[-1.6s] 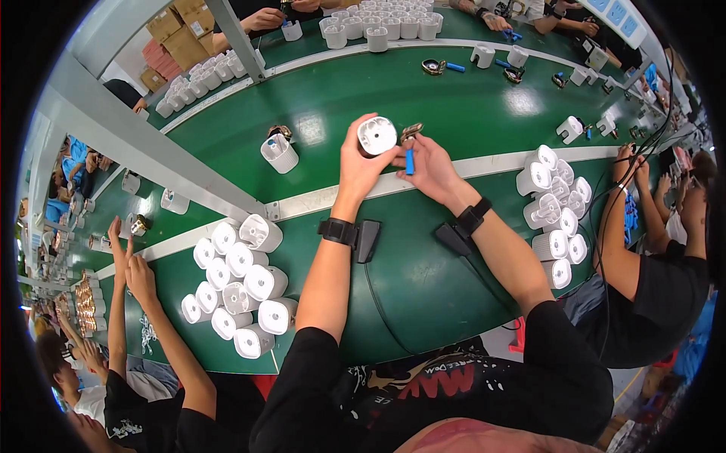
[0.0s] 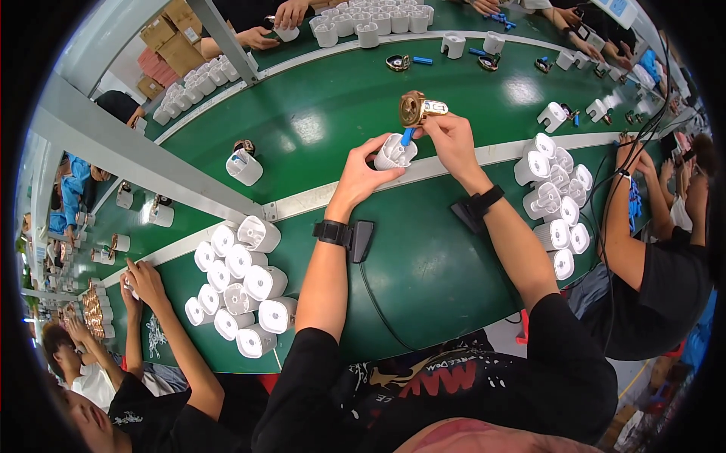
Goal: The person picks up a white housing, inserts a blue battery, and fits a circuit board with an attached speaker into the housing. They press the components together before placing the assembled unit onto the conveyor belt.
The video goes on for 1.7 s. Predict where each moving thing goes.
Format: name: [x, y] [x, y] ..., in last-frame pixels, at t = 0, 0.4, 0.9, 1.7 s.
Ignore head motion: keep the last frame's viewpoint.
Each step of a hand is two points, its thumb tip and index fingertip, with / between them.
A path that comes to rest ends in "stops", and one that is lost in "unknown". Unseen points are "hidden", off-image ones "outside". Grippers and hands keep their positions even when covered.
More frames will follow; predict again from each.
circuit board with gold speaker: [420, 109] [415, 112] [403, 125] [396, 130]
right hand: [424, 121]/[413, 124] [421, 122]/[411, 126] [411, 134]/[409, 137] [406, 137]/[405, 152]

